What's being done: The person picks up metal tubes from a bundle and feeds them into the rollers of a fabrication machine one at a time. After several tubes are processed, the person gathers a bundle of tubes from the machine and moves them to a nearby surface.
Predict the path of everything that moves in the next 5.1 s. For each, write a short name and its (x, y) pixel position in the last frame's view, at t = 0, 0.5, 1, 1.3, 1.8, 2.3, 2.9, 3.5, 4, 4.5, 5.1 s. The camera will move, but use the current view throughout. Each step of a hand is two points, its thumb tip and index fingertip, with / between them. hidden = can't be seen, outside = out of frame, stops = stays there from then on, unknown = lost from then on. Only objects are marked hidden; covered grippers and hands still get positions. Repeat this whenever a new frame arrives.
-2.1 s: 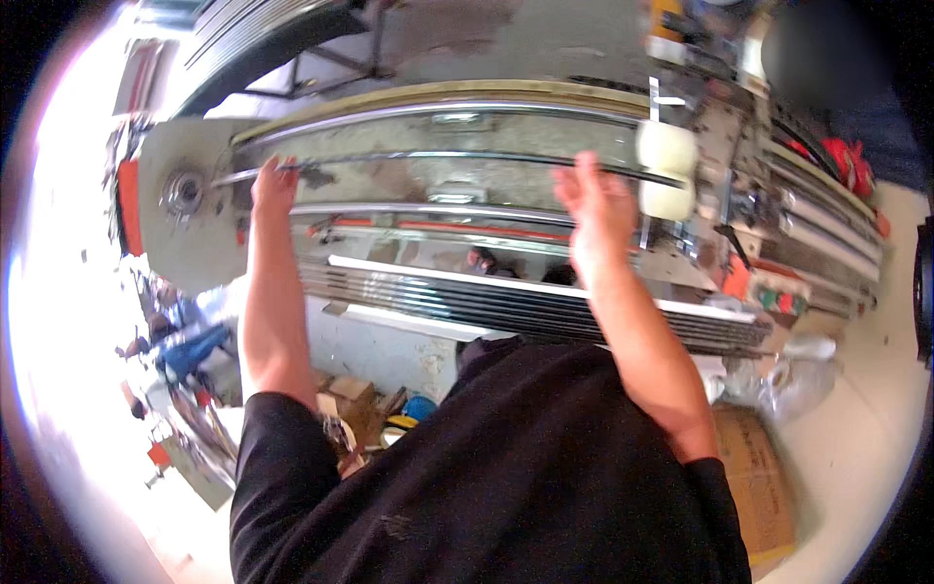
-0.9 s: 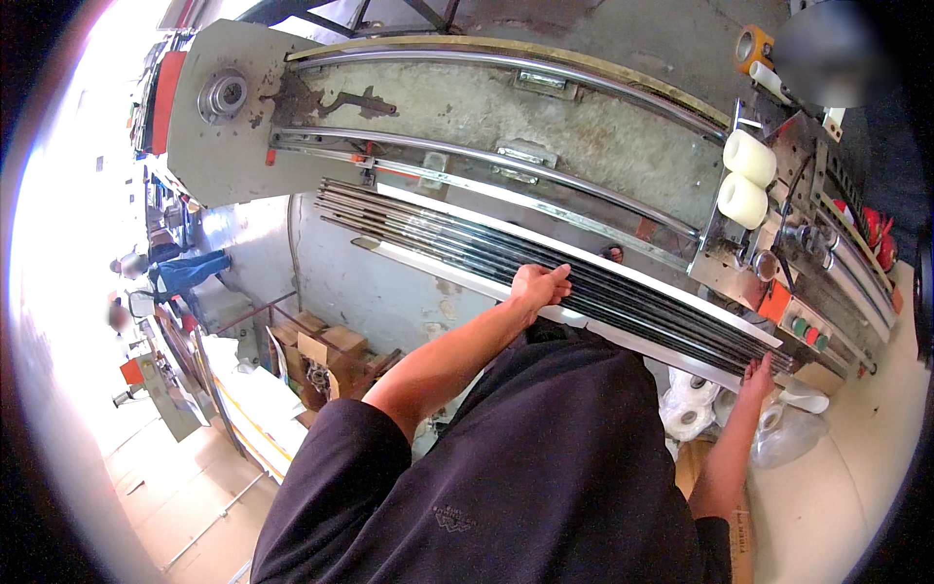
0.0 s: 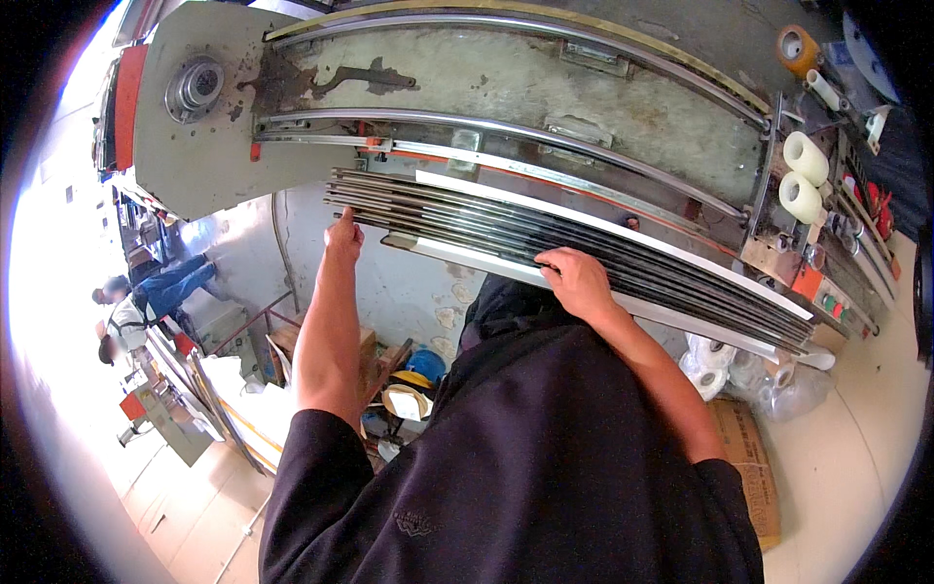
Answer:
long dark metal tube: (547, 264) (532, 272) (553, 292) (663, 308) (822, 240) (822, 215) (821, 206) (828, 228) (823, 237) (820, 222) (820, 209)
left hand: (350, 207)/(351, 217) (339, 221)/(344, 225) (324, 219)/(314, 211) (423, 207)/(429, 197) (619, 137)/(592, 155) (653, 92)/(634, 98) (762, 99)/(739, 86) (738, 139)/(730, 138) (753, 204)/(740, 194) (807, 169)/(790, 154) (794, 200)/(792, 181)
right hand: (545, 269)/(541, 261) (527, 279)/(529, 260) (532, 297)/(537, 285) (663, 313)/(670, 296) (816, 244)/(822, 229) (816, 214)/(824, 201) (811, 206)/(815, 192) (813, 228)/(822, 213) (809, 240)/(817, 224) (808, 223)/(813, 207) (812, 214)/(815, 197)

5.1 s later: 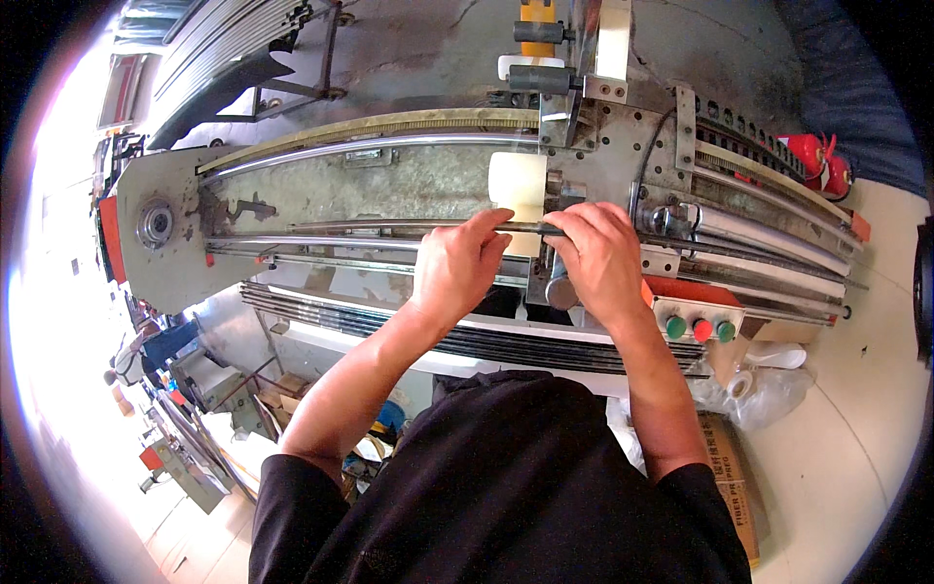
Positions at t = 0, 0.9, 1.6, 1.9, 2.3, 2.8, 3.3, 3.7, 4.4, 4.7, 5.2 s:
long dark metal tube: (572, 229) (579, 231) (576, 224) (577, 222) (586, 216) (605, 216) (611, 206) (612, 209) (548, 209) (431, 198) (263, 200)
left hand: (505, 238)/(504, 216) (502, 235)/(509, 181) (505, 233)/(502, 173) (466, 216)/(456, 215) (475, 214)/(462, 202) (513, 254)/(525, 194) (518, 247)/(528, 188) (519, 249)/(527, 189) (484, 264)/(490, 191) (418, 239)/(407, 185) (260, 235)/(242, 194)
right hand: (553, 241)/(553, 218) (556, 239)/(555, 220) (569, 236)/(580, 220) (576, 230)/(588, 209) (595, 224)/(600, 212) (602, 235)/(617, 205) (708, 343)/(735, 320) (573, 352)/(576, 333) (489, 386)/(485, 374) (357, 350)/(353, 343) (273, 342)/(269, 322)

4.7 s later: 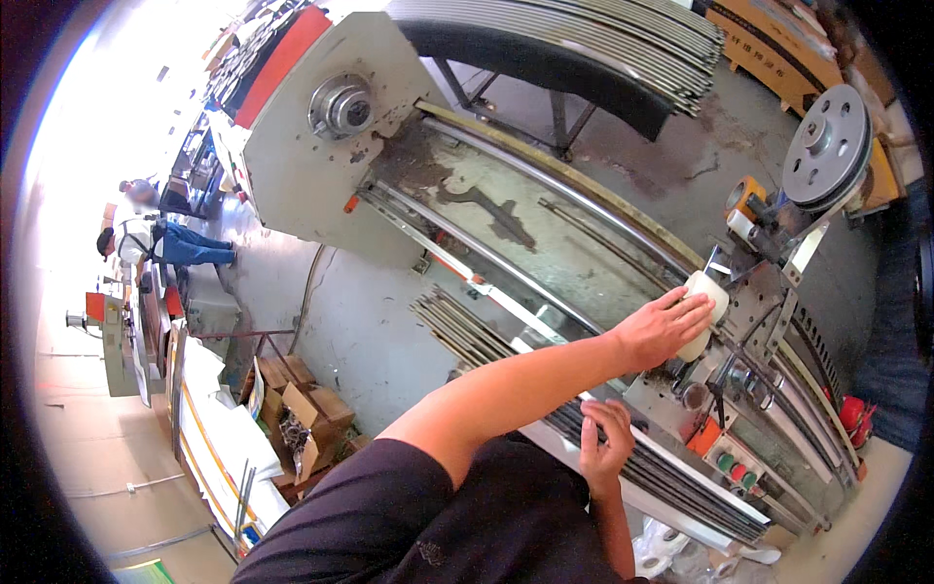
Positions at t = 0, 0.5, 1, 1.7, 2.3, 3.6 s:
long dark metal tube: (715, 333) (562, 222) (513, 196) (522, 202) (514, 196) (496, 191)
left hand: (673, 352)/(710, 315) (507, 244)/(536, 196) (404, 178)/(425, 138) (396, 169)/(411, 126) (397, 157)/(412, 125) (391, 155)/(409, 137)
right hand: (588, 419)/(586, 410) (499, 368)/(516, 346) (500, 303)/(540, 272) (774, 376)/(784, 375) (774, 373)/(785, 367) (762, 373)/(780, 367)

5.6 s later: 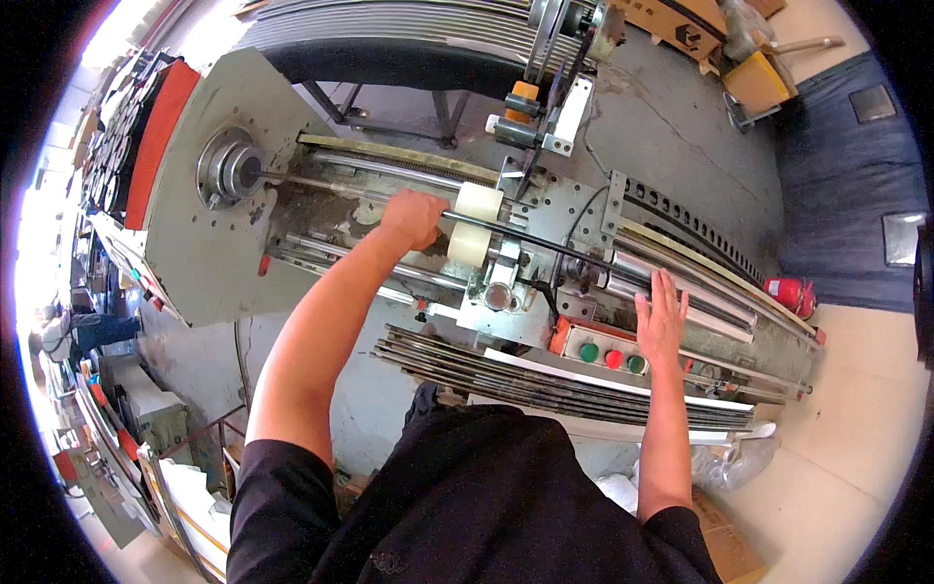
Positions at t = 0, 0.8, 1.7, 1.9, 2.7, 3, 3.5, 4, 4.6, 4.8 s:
long dark metal tube: (511, 232) (495, 230) (475, 220) (472, 217) (443, 206) (441, 204) (471, 204) (494, 209) stops
left hand: (434, 230)/(438, 213) (351, 205)/(359, 194) (396, 218)/(403, 200) (348, 202)/(348, 189) (442, 232)/(444, 206) (414, 223)/(421, 195) (308, 186)/(308, 165) (381, 202)/(381, 176) (420, 215)/(428, 183) (367, 195)/(373, 167)
right hand: (639, 296)/(656, 272) (612, 289)/(634, 266) (509, 260)/(541, 233) (504, 254)/(539, 229) (502, 248)/(536, 225) (507, 249)/(540, 227) (514, 241)/(546, 223) (499, 238)/(531, 213) stops

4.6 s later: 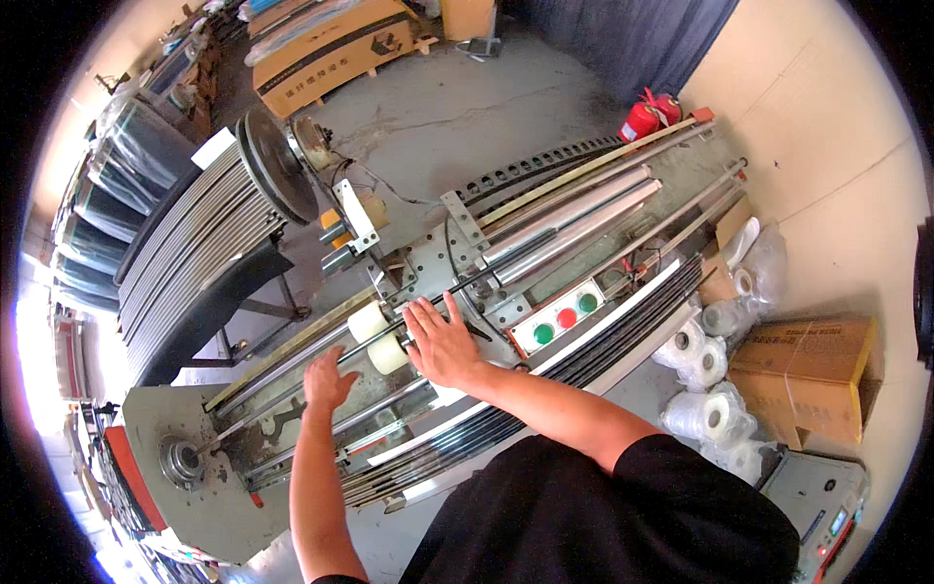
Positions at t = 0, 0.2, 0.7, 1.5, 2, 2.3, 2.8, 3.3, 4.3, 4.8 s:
long dark metal tube: (391, 328) (389, 327) (387, 325) (380, 326) (338, 347) (309, 370) (324, 363) (349, 350) (334, 358) (325, 364)
left hand: (355, 376)/(340, 350) (313, 395)/(299, 372) (308, 401)/(294, 383) (326, 386)/(306, 346) (310, 386)/(291, 358) (367, 357)/(341, 328) (351, 365)/(337, 345) (288, 398)/(256, 373) (391, 347)/(364, 313) (338, 374)/(319, 350)
right hand: (410, 347)/(410, 309) (410, 344)/(412, 307) (411, 341)/(415, 304) (412, 335)/(413, 301) (423, 323)/(422, 291) (436, 316)/(429, 287) (437, 320)/(431, 288) (442, 321)/(439, 288) stops

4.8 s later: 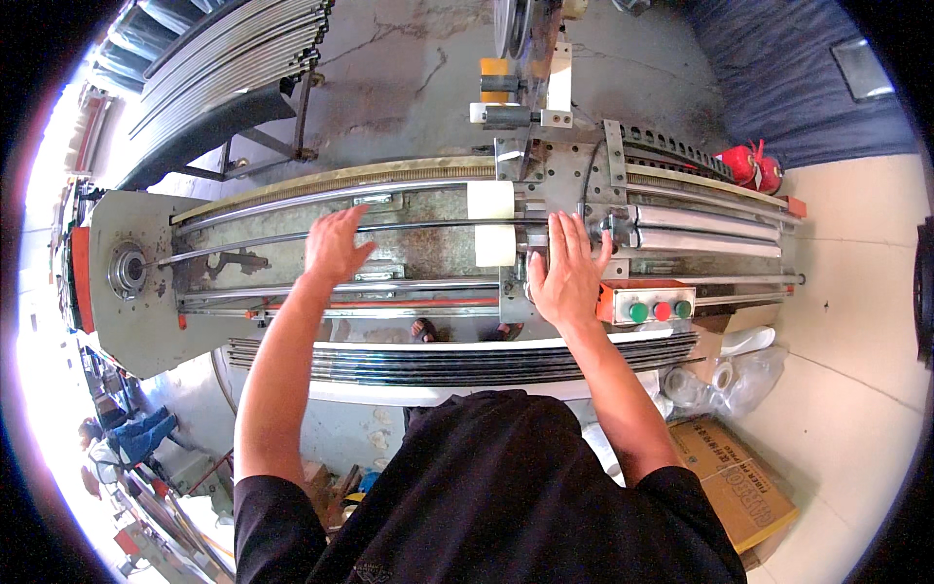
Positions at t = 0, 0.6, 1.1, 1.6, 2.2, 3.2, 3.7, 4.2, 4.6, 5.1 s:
long dark metal tube: (365, 228) (354, 231) (340, 231) stops
small white tape piece: hidden hidden hidden hidden hidden hidden (547, 296) (491, 228) (488, 229) (505, 202)
left hand: (370, 245)/(362, 206) (346, 248)/(339, 216) (440, 246)/(435, 199) (475, 249)/(471, 222) (476, 247)/(469, 213) (481, 226)/(468, 174) (488, 215)/(476, 179) (493, 216)/(482, 216) (493, 221)/(489, 223) (488, 220)/(483, 229)
right hand: (538, 254)/(558, 218) (496, 168)/(502, 181) (496, 176)/(505, 182) (516, 159)/(512, 169) (528, 255)/(515, 262) (554, 290)/(552, 277) (537, 305)/(559, 299) (488, 236)/(510, 236) (483, 235)/(507, 235) (513, 195)/(510, 203)

